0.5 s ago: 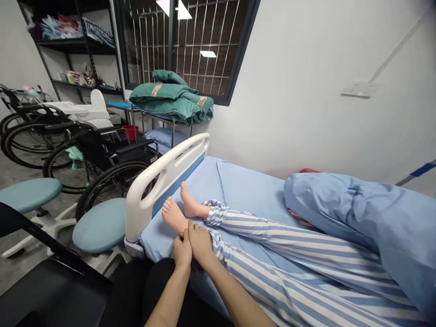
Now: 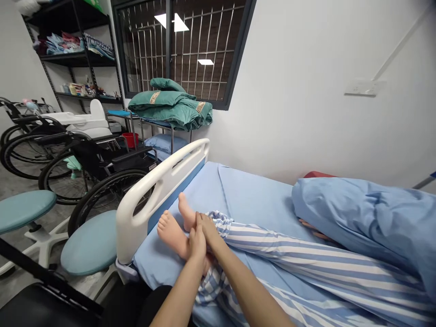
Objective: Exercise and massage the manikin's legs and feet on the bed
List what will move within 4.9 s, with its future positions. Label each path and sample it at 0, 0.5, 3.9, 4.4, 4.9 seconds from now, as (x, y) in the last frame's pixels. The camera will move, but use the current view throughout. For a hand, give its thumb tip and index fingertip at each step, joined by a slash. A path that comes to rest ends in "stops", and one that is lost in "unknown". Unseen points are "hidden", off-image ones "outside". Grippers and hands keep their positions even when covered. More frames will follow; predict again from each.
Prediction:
right hand: (198, 223)/(196, 217) (201, 229)/(200, 228) unknown

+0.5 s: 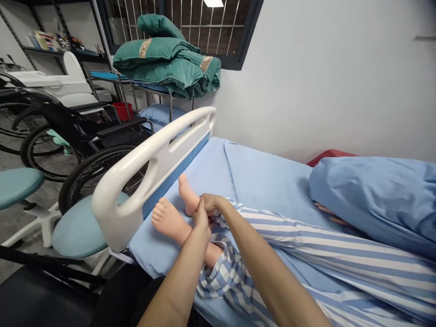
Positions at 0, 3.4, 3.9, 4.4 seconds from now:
left hand: (165, 202)/(179, 203) (196, 194)/(185, 182) (188, 177)/(188, 176) (187, 178)/(188, 177)

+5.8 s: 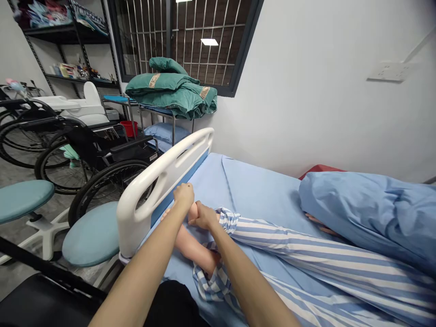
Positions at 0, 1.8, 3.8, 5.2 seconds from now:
right hand: (190, 224)/(196, 209) (182, 241)/(182, 219) (178, 254)/(182, 232) unknown

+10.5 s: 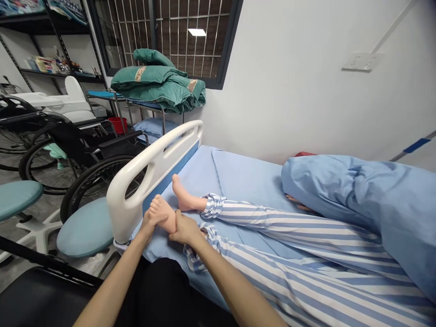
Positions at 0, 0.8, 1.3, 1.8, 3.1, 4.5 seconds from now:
blue and white striped pajama pants: (300, 254) (300, 254) (300, 254) (300, 254) (296, 253) (285, 246)
left hand: (166, 214)/(163, 208) (164, 218)/(159, 215) (165, 215)/(161, 206) (164, 216)/(161, 220) (179, 226)/(181, 227) (175, 230)/(178, 228)

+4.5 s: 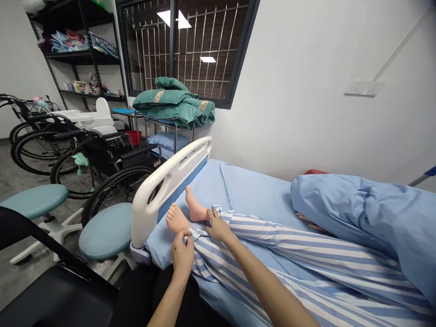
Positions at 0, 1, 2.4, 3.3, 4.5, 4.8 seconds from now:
manikin's right leg and foot: (195, 208) (195, 208) (195, 208) (191, 200) stops
blue and white striped pajama pants: (296, 263) (294, 259) (295, 262) (293, 262) (309, 275) (312, 280)
left hand: (189, 237)/(191, 235) (192, 238)/(195, 236) (211, 222)/(214, 223) (218, 203)/(218, 207) (228, 203)/(228, 209) (230, 205)/(230, 209)
right hand: (210, 228)/(208, 210) (210, 228)/(208, 209) (214, 207)/(217, 217) (220, 199)/(224, 207) (247, 201)/(250, 211) (247, 200)/(249, 210)

